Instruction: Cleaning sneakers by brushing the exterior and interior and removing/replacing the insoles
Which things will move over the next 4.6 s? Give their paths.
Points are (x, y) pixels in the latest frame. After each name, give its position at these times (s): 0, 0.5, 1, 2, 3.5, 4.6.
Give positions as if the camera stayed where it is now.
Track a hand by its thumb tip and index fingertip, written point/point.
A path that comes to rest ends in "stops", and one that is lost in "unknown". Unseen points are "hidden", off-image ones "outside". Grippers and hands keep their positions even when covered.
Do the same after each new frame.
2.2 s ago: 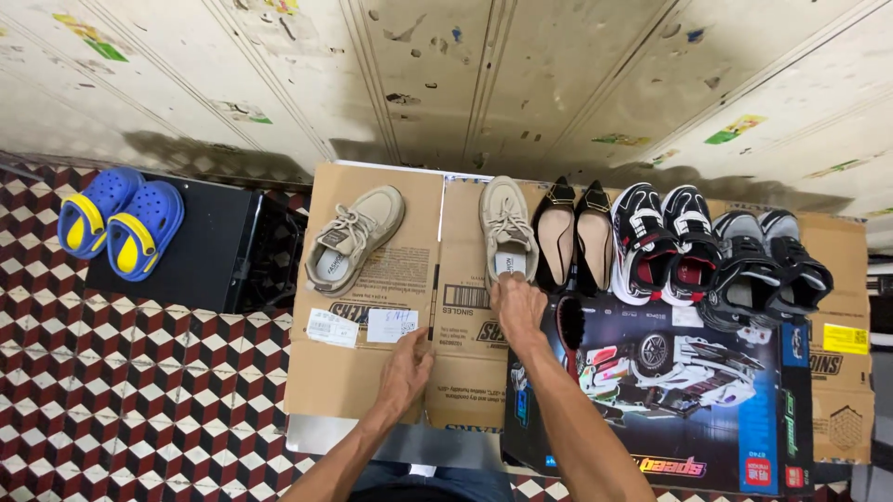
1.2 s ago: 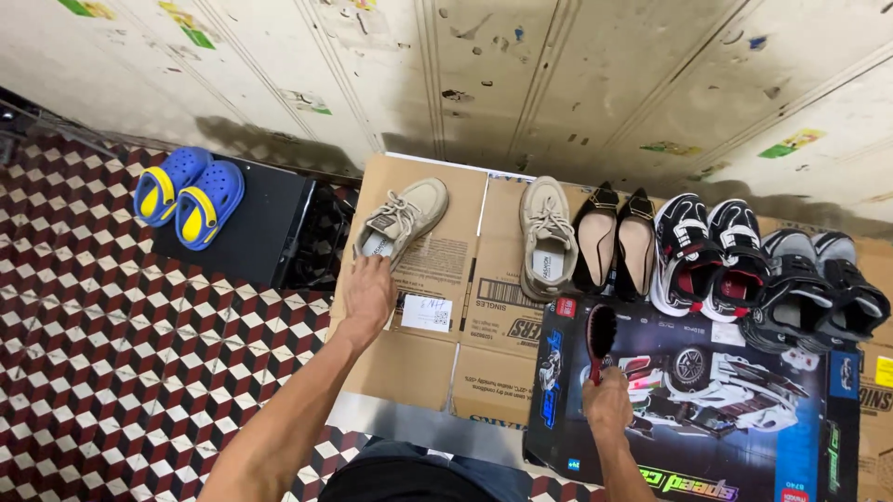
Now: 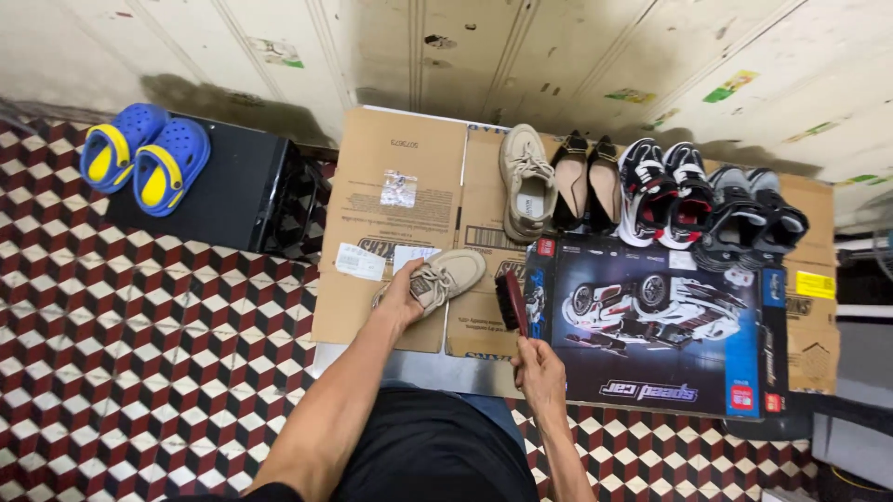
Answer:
beige lace-up sneaker: (435, 282) (436, 262) (432, 255) (408, 240) (400, 247) (416, 223)
dark red shoe brush: (513, 310) (475, 268) (562, 254) (364, 271) (521, 226) (426, 293)
left hand: (422, 260)/(435, 262) (423, 247)/(455, 243) (452, 272)/(454, 276) (433, 268)/(428, 277) (420, 280)/(427, 276) (367, 235)/(401, 229)
right hand: (524, 341)/(515, 347) (488, 308)/(494, 298) (568, 288)/(574, 287) (427, 301)/(431, 286) (513, 267)/(511, 276) (446, 335)/(450, 332)

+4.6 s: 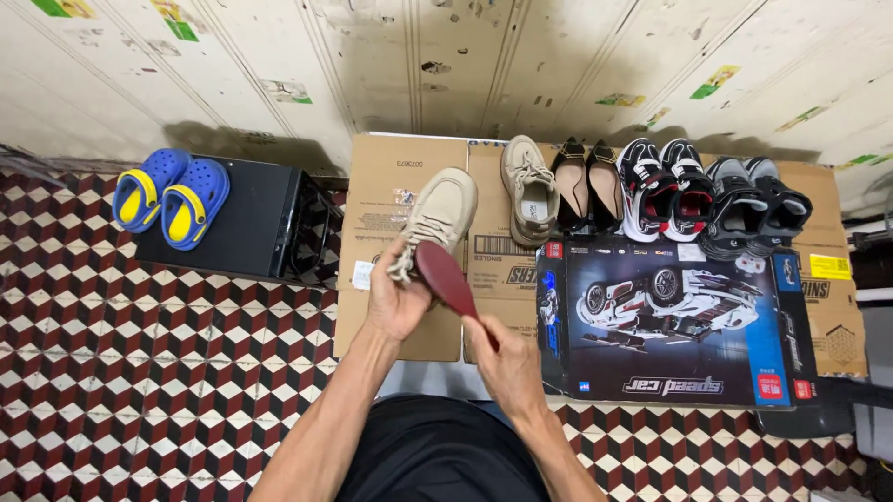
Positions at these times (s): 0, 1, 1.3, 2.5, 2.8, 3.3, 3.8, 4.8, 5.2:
beige lace-up sneaker: (434, 226) (473, 247) (465, 234) (475, 221) (534, 263) (496, 240) (501, 241) (451, 284) (449, 281)
dark red shoe brush: (449, 284) (523, 184) (516, 314) (533, 267) (524, 253) (553, 273) (545, 262) (545, 302) (551, 300)
left hand: (390, 238)/(421, 232) (428, 253)/(442, 240) (431, 251)/(441, 238) (503, 245)/(498, 241) (495, 246)/(511, 256) (469, 227)/(480, 224) (471, 237)/(477, 232) (442, 326)/(437, 324) (437, 316)/(433, 307)
right hand: (471, 324)/(474, 323) (522, 231)/(522, 241) (530, 344)/(530, 345) (543, 302)/(539, 319) (528, 287)/(531, 297) (553, 320)/(553, 319) (543, 297)/(525, 322) (549, 330)/(552, 336) (547, 344)/(565, 315)

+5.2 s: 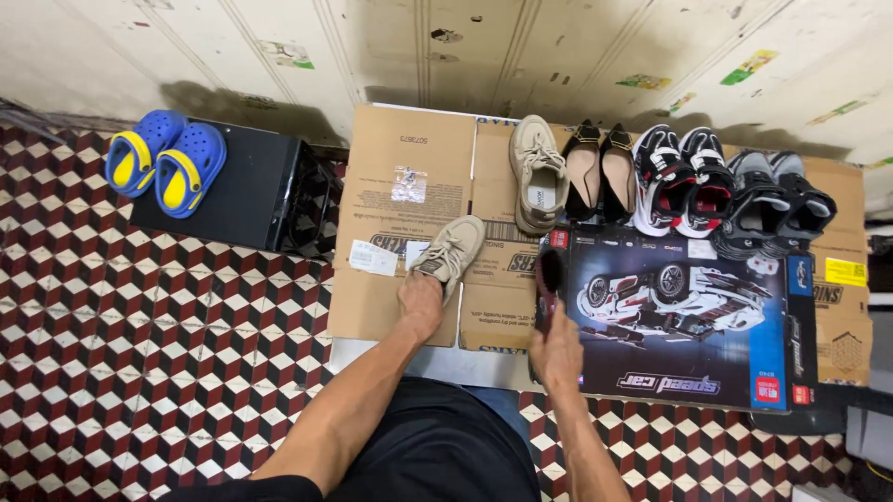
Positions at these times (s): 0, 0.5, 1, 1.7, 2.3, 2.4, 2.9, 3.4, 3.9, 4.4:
beige lace-up sneaker: (445, 259) (448, 259) (441, 251) (448, 260) (471, 298) (468, 298) (467, 297) (468, 295) (465, 297) (443, 304)
dark red shoe brush: (548, 286) (522, 285) (522, 285) (522, 285) (522, 285) (522, 285) (522, 285) (522, 285) (522, 285) (530, 285)
white and blue insole: hidden hidden hidden (435, 293) hidden hidden hidden hidden (424, 307) (443, 270)
left hand: (431, 294)/(427, 285) (434, 289)/(432, 287) (426, 277)/(424, 275) (436, 298)/(407, 298) (421, 303)/(410, 290) (423, 311)/(405, 299) (420, 320)/(407, 304) (419, 317)/(407, 303) (416, 317)/(405, 296) (403, 300)/(403, 301)
right hand: (540, 330)/(561, 301) (452, 340)/(455, 308) (442, 356)/(442, 322) (464, 306)/(455, 288) (440, 316)/(431, 294) (441, 316)/(431, 293) (437, 311)/(433, 299) (434, 308)/(431, 298) (437, 310)/(431, 303) (470, 267)/(462, 261)

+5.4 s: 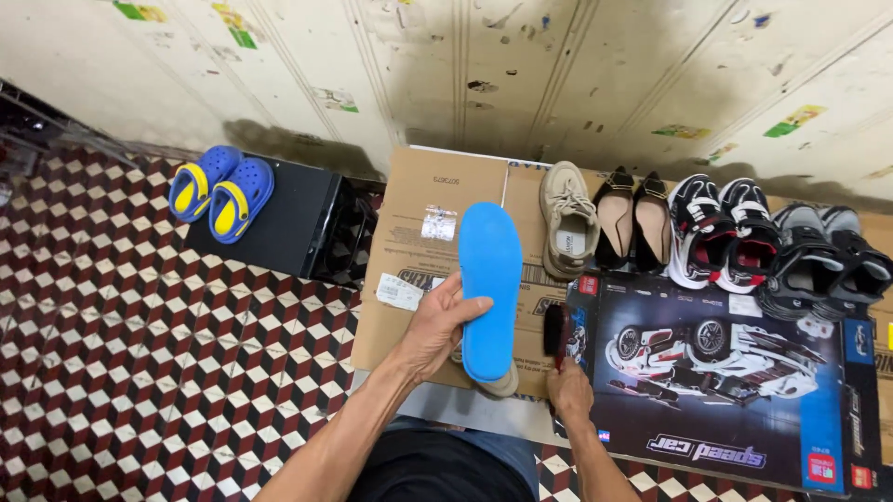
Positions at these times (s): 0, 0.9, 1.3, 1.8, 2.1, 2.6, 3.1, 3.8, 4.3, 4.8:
dark red shoe brush: (555, 336) (544, 297) (540, 316) (594, 324) (667, 303) (643, 359) (539, 442) (596, 357) (542, 499) (552, 498)
white and blue insole: (490, 290) (474, 331) (492, 353) (548, 313) (549, 337) (488, 340) (477, 359) (477, 347) (513, 406) (477, 387)
left hand: (487, 301)/(493, 270) (462, 347)/(486, 288) (477, 372)/(487, 302) (535, 384)/(546, 337) (502, 395)/(464, 351) (461, 393)/(460, 361) (451, 406)/(451, 371) (431, 406)/(426, 367) (479, 384)/(466, 356) (499, 416)/(471, 355)
right hand: (553, 368)/(562, 363) (583, 336)/(599, 301) (586, 332)/(588, 300) (542, 346)/(546, 325) (576, 323)/(571, 324) (623, 323)/(600, 336) (543, 384)/(537, 355) (584, 321)/(587, 314) (533, 376)/(526, 358) (532, 359)/(529, 362)

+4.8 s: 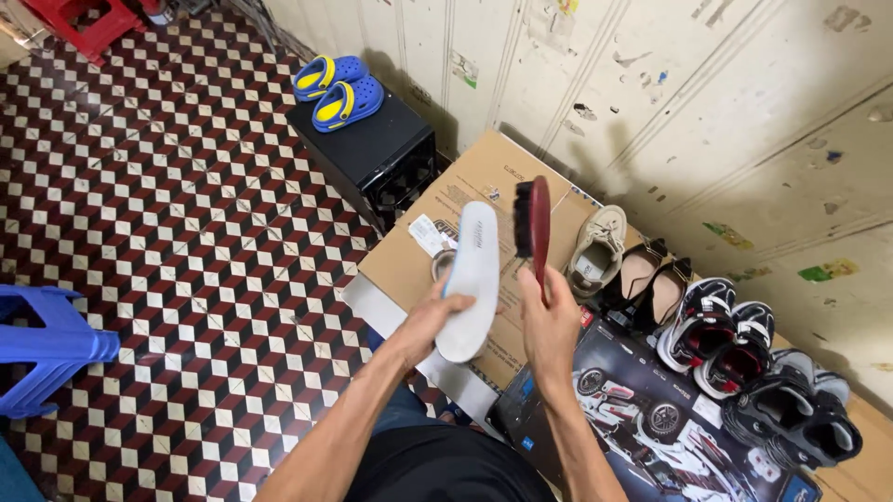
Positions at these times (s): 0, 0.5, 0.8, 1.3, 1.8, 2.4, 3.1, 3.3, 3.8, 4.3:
dark red shoe brush: (534, 227) (500, 268) (560, 264) (556, 248) (494, 321) (581, 348) stops
white and blue insole: (470, 282) (456, 303) (459, 301) (479, 289) (428, 259) (470, 282) (515, 290) (519, 292) (534, 293) (534, 289)
left hand: (476, 303)/(476, 263) (447, 316)/(463, 276) (452, 323)/(470, 291) (441, 325)/(458, 290) (430, 278)/(437, 268) (476, 296)/(477, 285) (437, 265)/(450, 272) (444, 268)/(457, 275) (465, 289)/(472, 274) (464, 295)/(468, 283)
right hand: (525, 278)/(520, 284) (528, 302)/(537, 277) (562, 302)/(553, 308) (550, 287)/(554, 291) (513, 370)/(502, 375) (516, 323)/(499, 316) (570, 312)/(561, 307) (571, 309)/(563, 304) (556, 309)/(554, 301) (549, 311)/(544, 299)

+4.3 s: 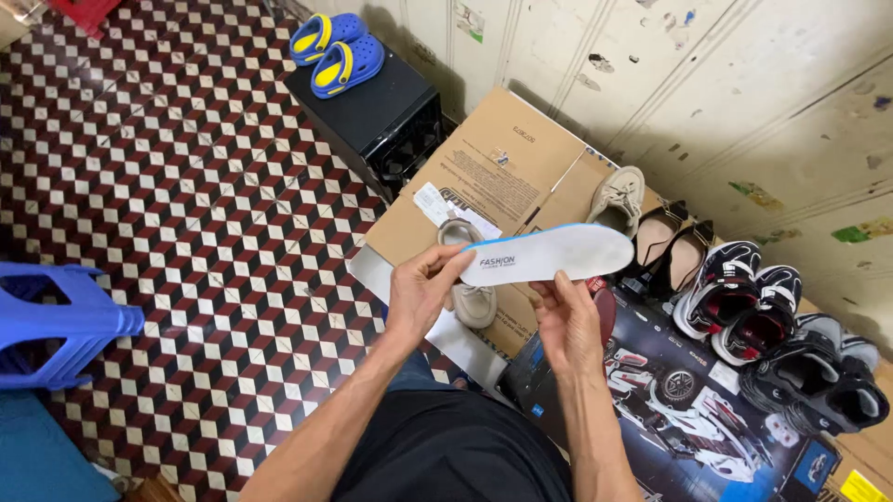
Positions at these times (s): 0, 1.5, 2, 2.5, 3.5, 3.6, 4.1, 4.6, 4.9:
beige lace-up sneaker: (472, 290) (457, 225) (465, 216) (455, 218) (456, 228) stops
white and blue insole: (546, 255) (460, 267) (442, 285) (454, 274) (454, 257) (453, 254) (454, 256) (456, 261) (458, 253)
left hand: (470, 263)/(475, 251) (427, 264)/(413, 271) (451, 235)/(462, 221) (449, 244)/(448, 231) stops
right hand: (562, 277)/(557, 265) (454, 298)/(462, 294) (443, 322)/(444, 314) (474, 301)/(478, 291) (442, 274)/(461, 276) (443, 266)/(458, 268) (456, 273)/(472, 276) (458, 270)/(466, 278) (444, 284)/(457, 266)

